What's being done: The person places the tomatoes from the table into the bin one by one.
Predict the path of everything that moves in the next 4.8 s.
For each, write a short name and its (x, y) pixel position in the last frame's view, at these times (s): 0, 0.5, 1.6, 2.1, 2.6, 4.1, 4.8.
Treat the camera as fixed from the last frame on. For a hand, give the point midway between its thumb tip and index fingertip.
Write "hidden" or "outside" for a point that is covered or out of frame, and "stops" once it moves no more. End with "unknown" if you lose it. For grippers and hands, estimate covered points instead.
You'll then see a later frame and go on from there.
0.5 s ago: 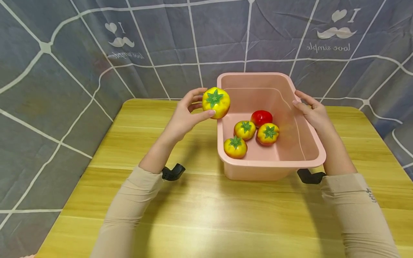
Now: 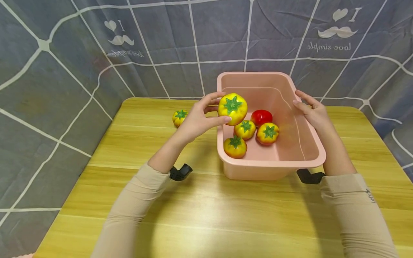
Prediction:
yellow-red tomato with green stem: (232, 109) (238, 134) (231, 112) stops
yellow-red tomato with green stem: (180, 118) (180, 118) (180, 118) (180, 118) (182, 118) (194, 114) (200, 104)
left hand: (226, 105) (226, 107) (183, 107) (177, 112) (179, 116) (192, 109) (197, 99)

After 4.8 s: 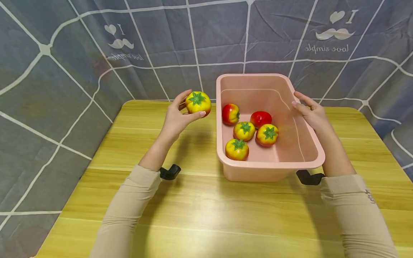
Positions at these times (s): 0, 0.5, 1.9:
yellow-red tomato with green stem: (198, 104) (212, 102) (234, 116)
left hand: (196, 101) (209, 100) (233, 114)

